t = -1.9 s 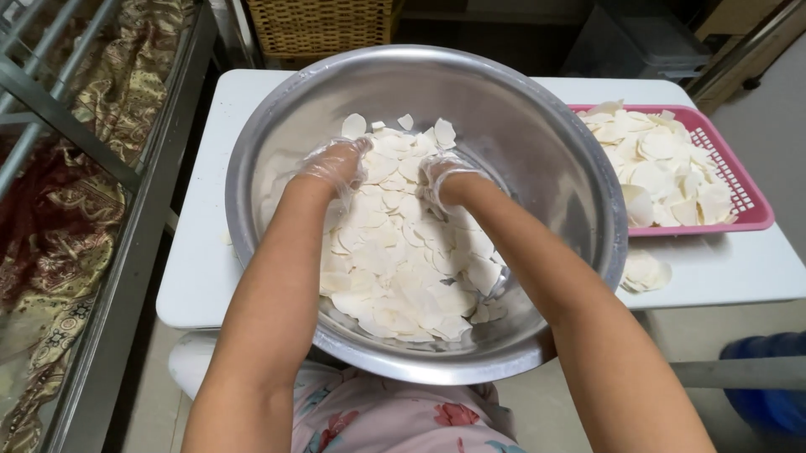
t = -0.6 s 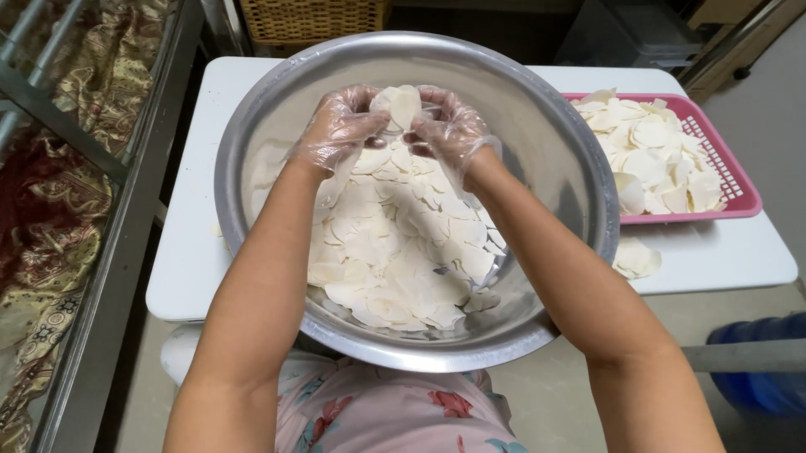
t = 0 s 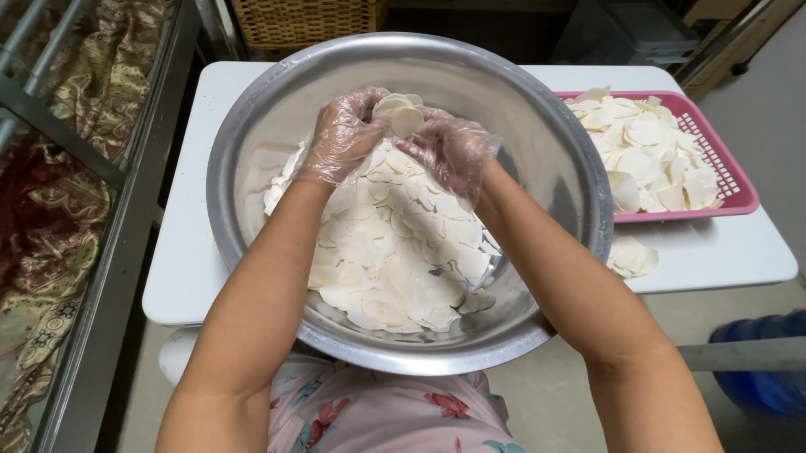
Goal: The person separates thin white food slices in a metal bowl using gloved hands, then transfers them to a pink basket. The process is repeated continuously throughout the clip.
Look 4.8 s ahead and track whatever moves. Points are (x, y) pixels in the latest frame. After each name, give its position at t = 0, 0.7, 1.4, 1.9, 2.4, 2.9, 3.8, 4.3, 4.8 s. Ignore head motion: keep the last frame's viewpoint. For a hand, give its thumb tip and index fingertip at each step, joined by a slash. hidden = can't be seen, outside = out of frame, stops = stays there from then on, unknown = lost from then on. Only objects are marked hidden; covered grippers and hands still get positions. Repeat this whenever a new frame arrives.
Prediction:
bunch of thin white slices: (401, 115) (404, 118) (400, 127) (403, 131) (404, 141) (400, 140) (389, 138) (401, 122) (397, 120)
left hand: (396, 113)/(399, 104) (394, 111)/(399, 101) (381, 120)/(401, 87) (380, 123)/(404, 108) (384, 121)/(400, 113) (384, 114)/(393, 108) (358, 95)/(360, 89) (205, 104)/(206, 94) (385, 98)/(390, 105)
right hand: (419, 122)/(410, 111) (408, 133)/(397, 109) (410, 125)/(404, 130) (413, 115)/(412, 122) (411, 136)/(410, 131) (405, 143)/(401, 134) (398, 144)/(405, 141) (425, 130)/(419, 121) (410, 130)/(412, 116)

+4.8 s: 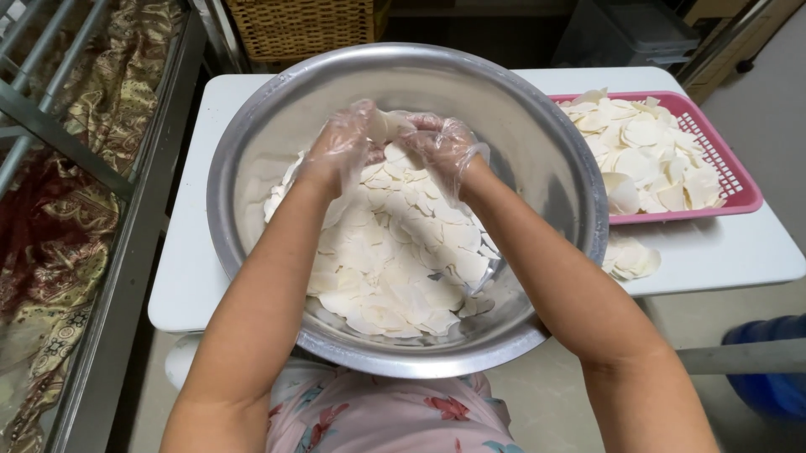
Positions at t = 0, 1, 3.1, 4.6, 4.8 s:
bunch of thin white slices: (389, 127) (406, 129) (694, 149) hidden hidden
left hand: (375, 106)/(382, 113) (375, 119)/(379, 100) (222, 118)/(224, 99) (333, 174)/(343, 167) (346, 164)/(355, 151)
right hand: (402, 136)/(404, 123) (425, 114)/(418, 118) (747, 100)/(727, 114) (382, 179)/(379, 173) (385, 157)/(376, 155)

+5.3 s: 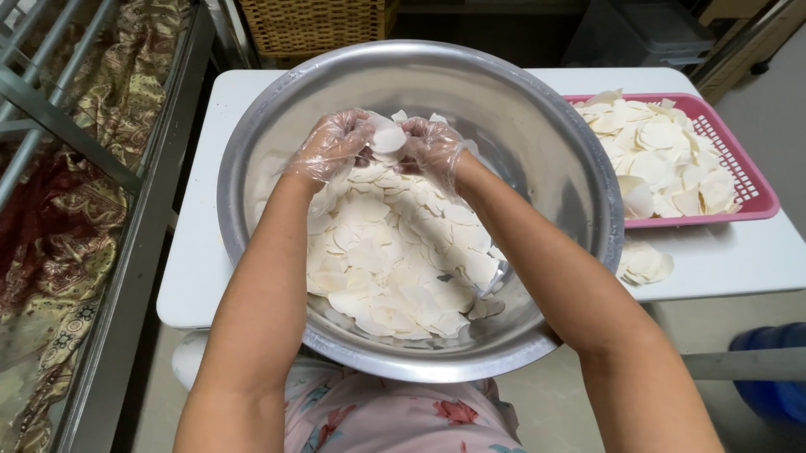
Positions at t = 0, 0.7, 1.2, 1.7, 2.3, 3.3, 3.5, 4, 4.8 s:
bunch of thin white slices: (387, 137) (382, 133) (380, 125) (394, 131) (399, 137) (426, 142) (426, 141) (425, 141) (394, 139)
left hand: (375, 127)/(379, 128) (390, 142)/(382, 130) (367, 113)/(360, 103) (398, 137)/(395, 128) (390, 124)/(394, 113) (376, 209)/(377, 205) (384, 216)/(385, 212) (393, 222)/(394, 219) (373, 141)/(389, 119)
right hand: (391, 147)/(389, 134) (388, 150)/(388, 128) (399, 141)/(396, 119) (409, 113)/(391, 118) (412, 122)/(399, 114) (431, 143)/(418, 115) (431, 141)/(420, 116) (428, 138)/(420, 115) (408, 164)/(394, 137)

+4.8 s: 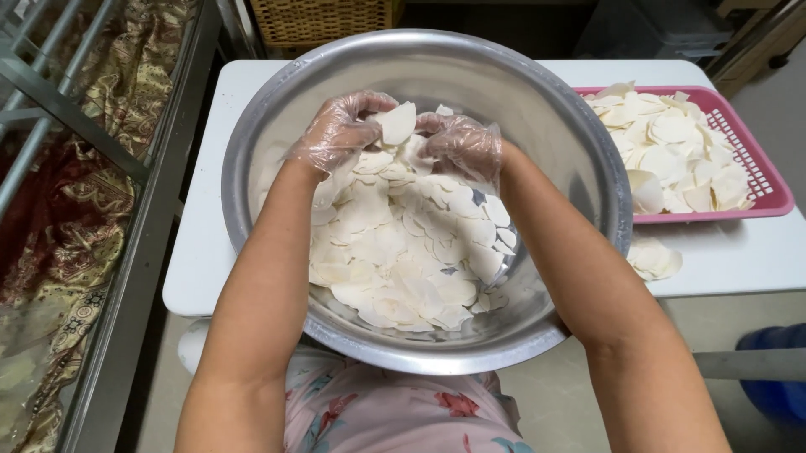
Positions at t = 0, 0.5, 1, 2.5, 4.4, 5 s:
bunch of thin white slices: (402, 130) (400, 127) (396, 127) (400, 131) (661, 134) hidden
left hand: (381, 131)/(397, 110) (378, 111)/(394, 108) (393, 130)/(395, 116) (400, 130)/(395, 101) (222, 134)/(234, 121) (272, 97)/(272, 68)
right hand: (415, 156)/(402, 128) (406, 133)/(409, 130) (407, 135)/(411, 134) (416, 133)/(413, 132) (657, 175)/(668, 122) (653, 71)/(676, 58)

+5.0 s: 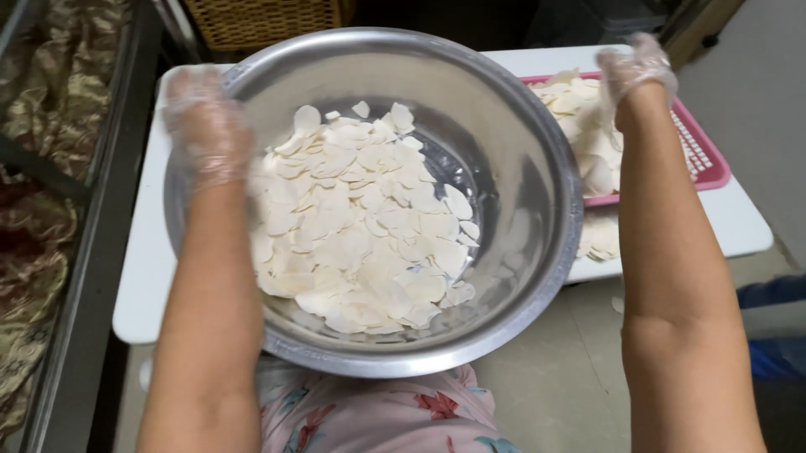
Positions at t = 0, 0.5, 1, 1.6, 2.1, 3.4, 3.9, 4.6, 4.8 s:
bunch of thin white slices: hidden hidden hidden (399, 184) (383, 131) (378, 123) (369, 114) (377, 117) (377, 123)
left hand: (218, 104)/(215, 74) (326, 150)/(336, 148) (331, 149)/(330, 153) (342, 147)/(350, 148) (361, 132)/(368, 129) (364, 122)/(356, 132) (347, 106)/(345, 117) (361, 111)/(352, 118) (372, 117)/(360, 111)
right hand: (603, 58)/(624, 44) (430, 209)/(436, 204) (426, 218)/(429, 209) (410, 213)/(408, 174) (391, 147)/(397, 135) (400, 150)/(395, 118) (393, 154)/(386, 125) (406, 118)/(393, 105) (401, 107)/(380, 103)

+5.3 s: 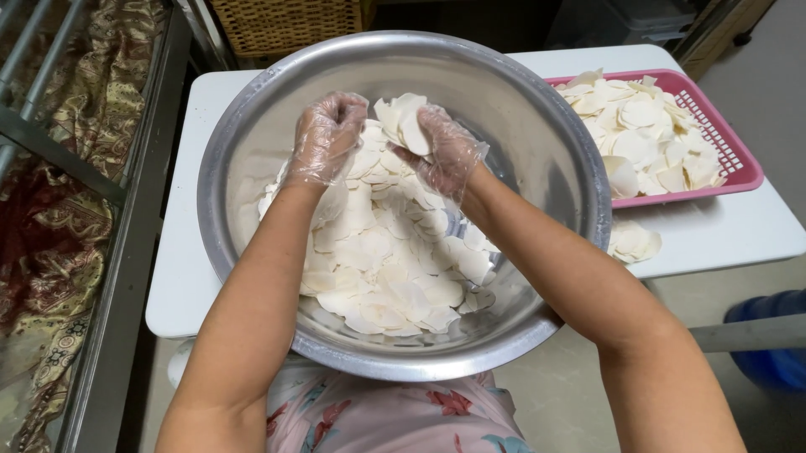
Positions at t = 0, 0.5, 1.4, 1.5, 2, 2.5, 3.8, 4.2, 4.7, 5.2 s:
bunch of thin white slices: (403, 122) (422, 138) (426, 130) (425, 130) (418, 125) (417, 134) (679, 85) (703, 113) hidden hidden
left hand: (365, 109)/(371, 107) (430, 155)/(420, 129) (385, 111)/(378, 106) (381, 110)/(376, 104) (358, 98)/(359, 94) (395, 143)/(390, 118) (302, 72)/(309, 74) (181, 87)/(173, 65) (174, 143)/(187, 123) (310, 151)/(310, 154)
right hand: (412, 108)/(412, 116) (421, 114)/(405, 126) (444, 97)/(393, 92) (442, 96)/(390, 93) (442, 92)/(381, 99) (438, 101)/(389, 108) (726, 72)/(689, 81) (777, 82)/(733, 108) (580, 20)/outside (404, 180)/(401, 161)

